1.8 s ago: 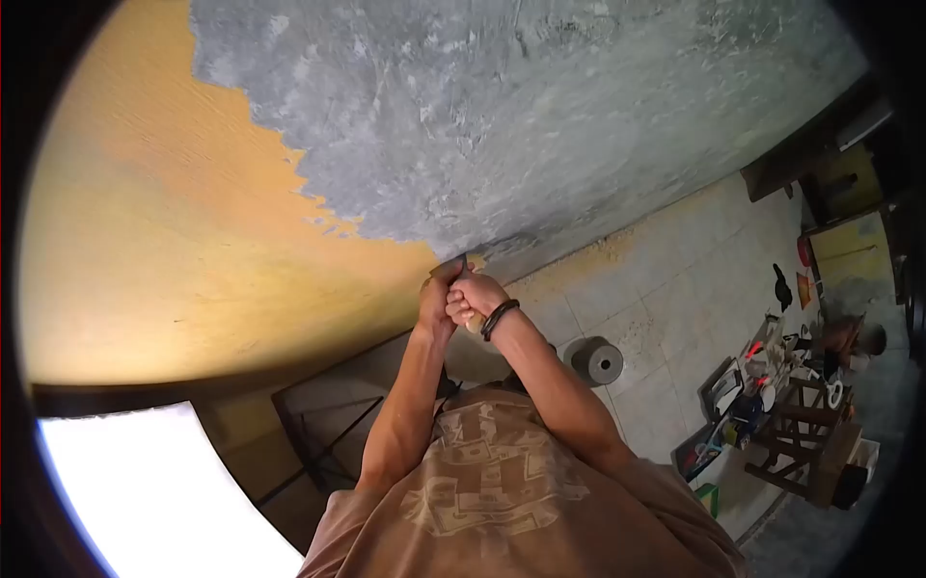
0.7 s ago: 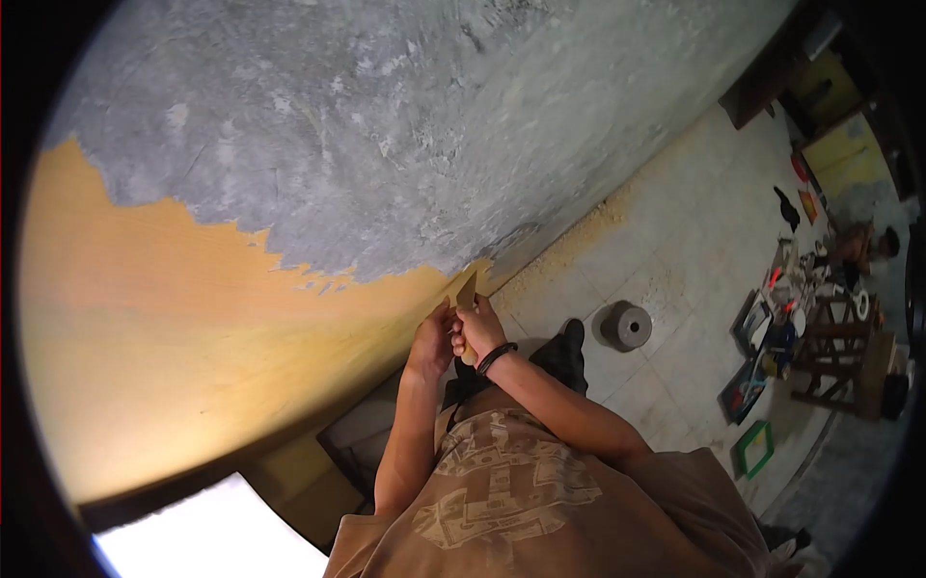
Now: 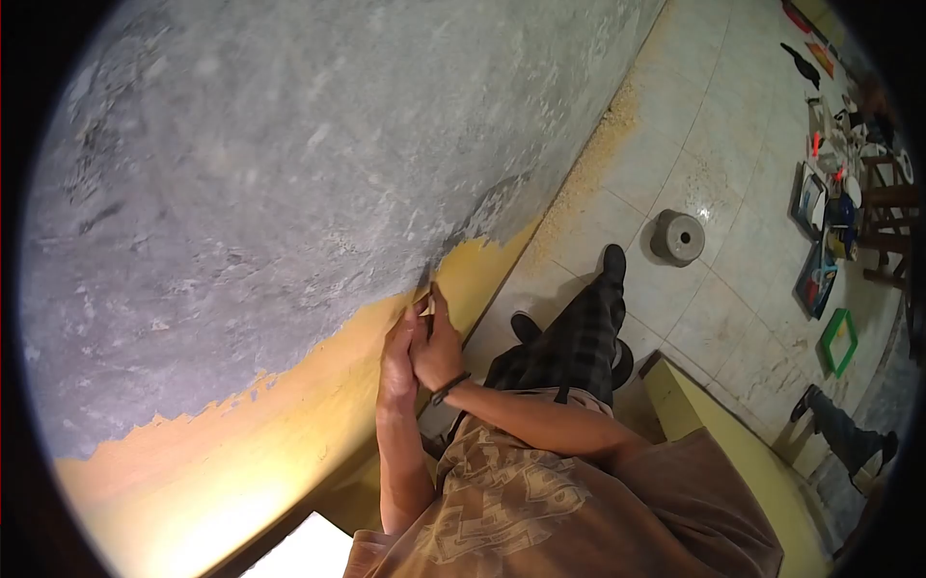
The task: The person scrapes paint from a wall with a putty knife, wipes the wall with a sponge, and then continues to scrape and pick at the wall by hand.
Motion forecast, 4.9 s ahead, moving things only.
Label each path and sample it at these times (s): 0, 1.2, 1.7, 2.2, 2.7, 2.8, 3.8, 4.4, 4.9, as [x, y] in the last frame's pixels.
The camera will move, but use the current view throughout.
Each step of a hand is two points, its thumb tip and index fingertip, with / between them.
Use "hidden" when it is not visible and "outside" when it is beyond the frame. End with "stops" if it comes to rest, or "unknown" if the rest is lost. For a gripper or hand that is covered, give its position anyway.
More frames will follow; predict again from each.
putty knife with wooden handle: [427, 308] [461, 307] [451, 291] [453, 287] [457, 289] [452, 293] [460, 277] stops
left hand: [411, 312]/[432, 296] [443, 292]/[466, 311] [440, 278]/[448, 306] [442, 269]/[454, 291] [449, 281]/[455, 303] [437, 273]/[452, 286] [443, 274]/[459, 289] [449, 278]/[460, 292] [448, 270]/[461, 281]
right hand: [422, 317]/[442, 283] [452, 318]/[454, 295] [443, 297]/[443, 282] [445, 290]/[446, 276] [448, 293]/[448, 277] [446, 293]/[446, 277] [455, 275]/[453, 267] stops

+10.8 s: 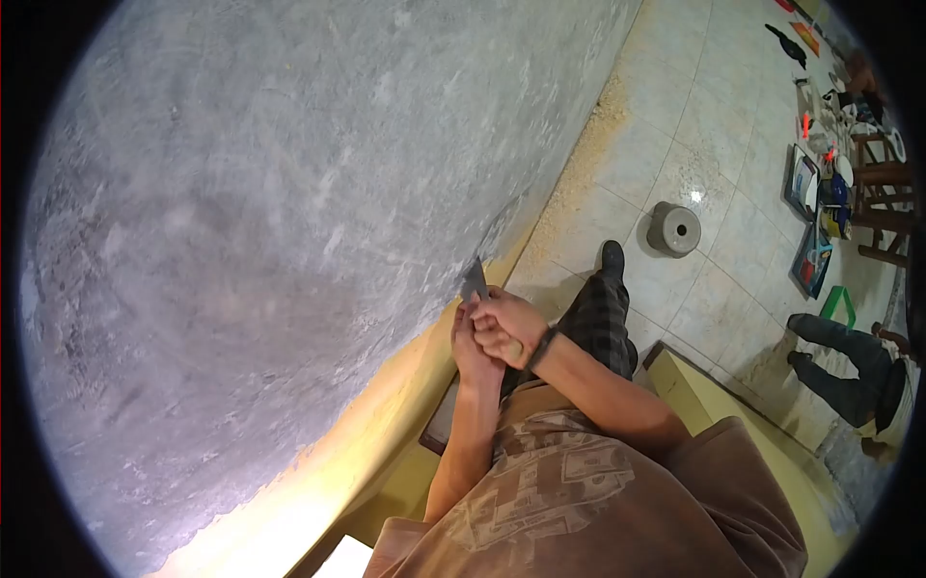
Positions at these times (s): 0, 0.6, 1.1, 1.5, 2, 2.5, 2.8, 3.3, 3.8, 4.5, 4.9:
left hand: [471, 309]/[474, 315] [470, 316]/[473, 319] [469, 305]/[471, 309] [466, 310]/[471, 315] [476, 305]/[480, 312] [483, 297]/[483, 295] [479, 298]/[488, 287] [474, 293]/[496, 285] [474, 292]/[497, 283] [477, 294]/[499, 289] [483, 288]/[502, 283]
right hand: [475, 316]/[477, 310] [476, 315]/[474, 304] [474, 314]/[474, 303] [478, 321]/[476, 316] [486, 321]/[483, 308] [489, 297]/[493, 292] [486, 291]/[493, 288] [482, 301]/[491, 299] [484, 297]/[499, 294] [484, 305]/[498, 303] [491, 297]/[506, 297]

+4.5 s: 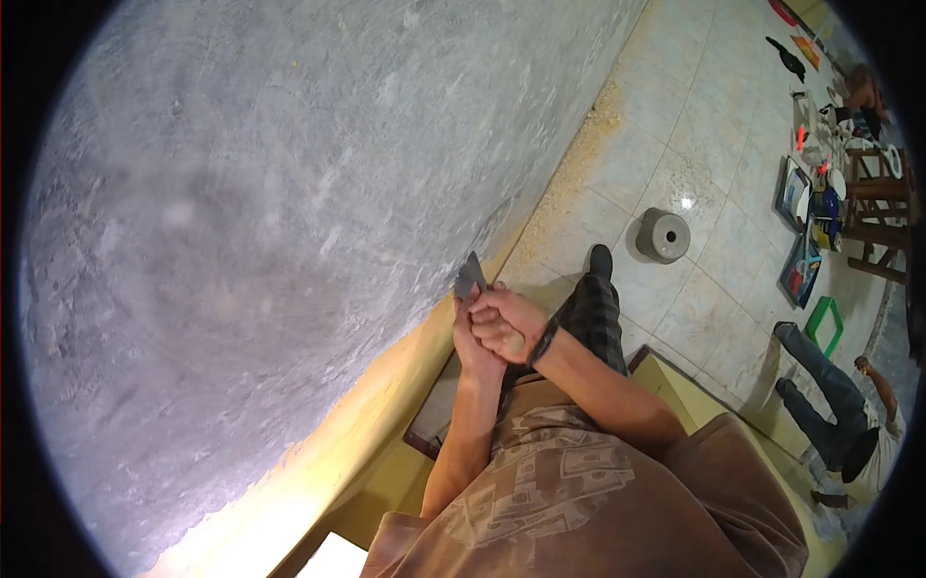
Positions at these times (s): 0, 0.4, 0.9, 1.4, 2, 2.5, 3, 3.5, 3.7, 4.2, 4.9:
putty knife with wooden handle: [482, 292] [485, 290] [485, 291] [490, 281] [487, 285] [484, 283] [489, 280] [490, 280] [488, 278] [492, 274] [492, 284]
left hand: [465, 294]/[487, 290] [471, 288]/[490, 284] [469, 293]/[494, 291] [477, 281]/[501, 278] [471, 285]/[493, 283] [466, 283]/[489, 282] [468, 286]/[489, 284] [469, 283]/[489, 281] [470, 276]/[488, 276] [469, 278]/[485, 276] [480, 278]/[495, 274]
right hand: [472, 306]/[486, 303] [479, 297]/[494, 297] [478, 302]/[493, 300] [482, 292]/[496, 291] [481, 297]/[496, 295] [474, 297]/[486, 295] [479, 288]/[493, 287] [481, 288]/[495, 286] [478, 283]/[492, 283] [488, 275]/[503, 276] [488, 293]/[503, 293]

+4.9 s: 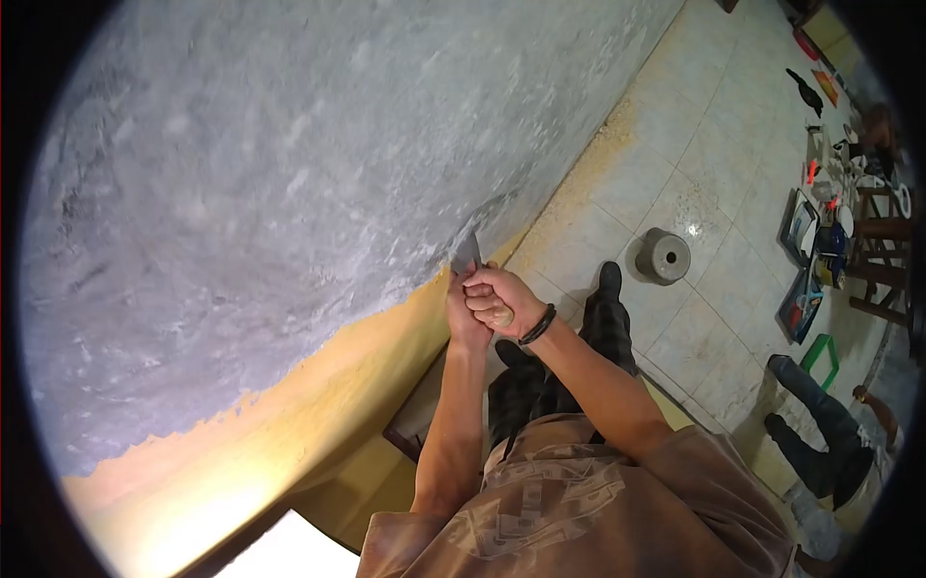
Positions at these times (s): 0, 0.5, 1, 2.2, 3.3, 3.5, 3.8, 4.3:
putty knife with wooden handle: [476, 272] [476, 276] [471, 281] [458, 293] [441, 310] [438, 311] [430, 308] [428, 309]
left hand: [465, 265]/[481, 263] [461, 268]/[470, 262] [458, 275]/[466, 269] [448, 281]/[447, 280] [432, 299]/[431, 303] [426, 295]/[439, 297] [423, 299]/[440, 310] [421, 300]/[436, 316]
right hand: [470, 279]/[484, 280] [467, 277]/[484, 279] [462, 279]/[483, 282] [451, 296]/[470, 298] [435, 317]/[456, 323] [430, 315]/[455, 322] [424, 309]/[446, 313] [423, 306]/[440, 310]

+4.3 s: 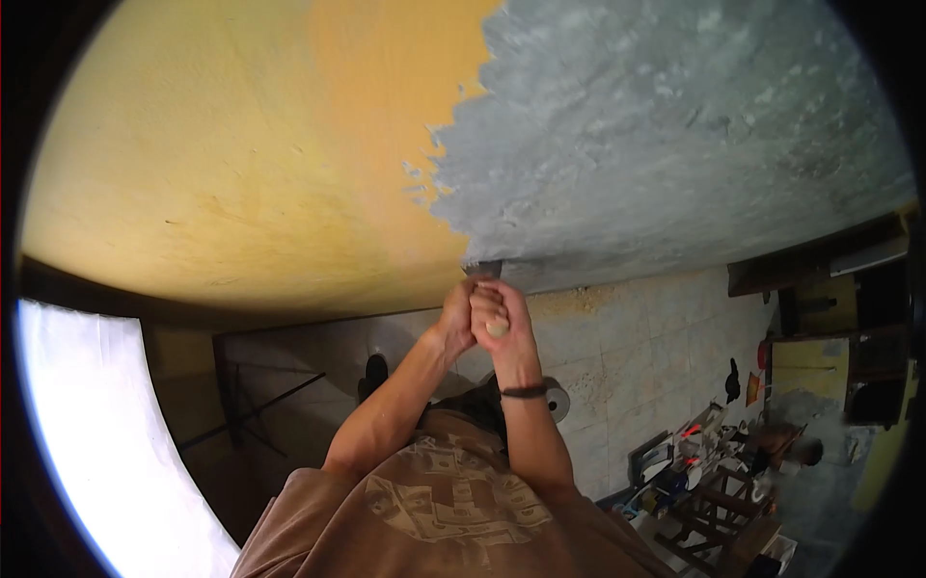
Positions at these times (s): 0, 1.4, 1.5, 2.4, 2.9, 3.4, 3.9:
putty knife with wooden handle: [489, 285] [487, 294] [486, 290] [479, 294] [479, 298] [500, 331] [523, 305]
left hand: [485, 276]/[490, 294] [488, 278]/[488, 305] [488, 273]/[489, 301] [479, 281]/[489, 306] [479, 282]/[490, 310] [440, 345]/[455, 354] [387, 432]/[398, 430]
right hand: [487, 280]/[502, 293] [485, 291]/[498, 309] [487, 286]/[498, 304] [480, 291]/[487, 301] [485, 305]/[491, 318] [503, 340]/[498, 331] [532, 317]/[527, 301]

